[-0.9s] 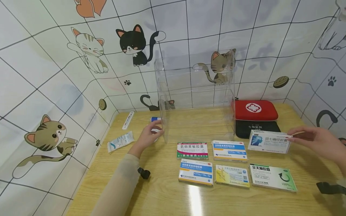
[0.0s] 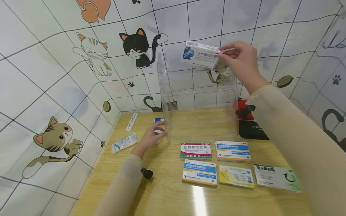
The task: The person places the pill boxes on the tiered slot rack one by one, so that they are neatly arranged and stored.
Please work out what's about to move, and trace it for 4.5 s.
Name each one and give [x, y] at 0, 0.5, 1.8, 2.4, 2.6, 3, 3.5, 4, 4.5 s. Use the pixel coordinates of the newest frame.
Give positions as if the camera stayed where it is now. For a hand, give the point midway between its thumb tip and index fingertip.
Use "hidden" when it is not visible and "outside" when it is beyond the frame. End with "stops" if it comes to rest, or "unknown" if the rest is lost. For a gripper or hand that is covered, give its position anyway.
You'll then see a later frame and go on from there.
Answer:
white pill box with blue head picture: [201, 55] [185, 61] [181, 63] stops
white and green pill box: [278, 179] [278, 179] [278, 179] [276, 175] [277, 175] [274, 157] [250, 94] [226, 43] [218, 53]
right hand: [221, 52] [201, 54] [273, 155] [293, 176] [294, 174] [297, 153] [274, 91] [248, 40] [235, 44]

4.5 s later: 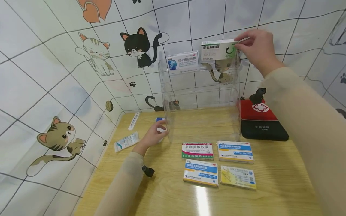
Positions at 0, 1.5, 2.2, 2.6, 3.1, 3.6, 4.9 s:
white and green pill box: [219, 51] [216, 58] stops
blue, white and orange pill box: [235, 151] [235, 150] [235, 150] [229, 139] [206, 98] [188, 75] [183, 81]
right hand: [238, 42] [248, 146] [250, 146] [248, 135] [225, 94] [205, 71] [238, 151]

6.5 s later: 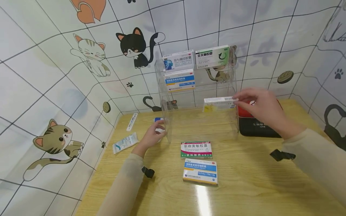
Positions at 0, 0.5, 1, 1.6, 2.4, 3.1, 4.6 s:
yellow and white pill box: [220, 104] [215, 64] [211, 75] stops
blue, white and orange pill box: [200, 172] [200, 172] [200, 172] [200, 172] [200, 171] [201, 171] [183, 95]
right hand: [237, 101] [231, 61] [225, 69] [224, 90] [216, 164] [216, 170] [199, 91]

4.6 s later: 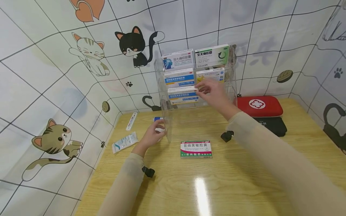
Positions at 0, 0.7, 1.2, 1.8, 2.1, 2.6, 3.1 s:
white, pink and green pill box: [196, 149] [196, 149] [195, 149] [197, 152] [200, 144] [209, 107] [215, 82]
right hand: [198, 91] [207, 130] [210, 148] [213, 146] [217, 139] [230, 104] [237, 78]

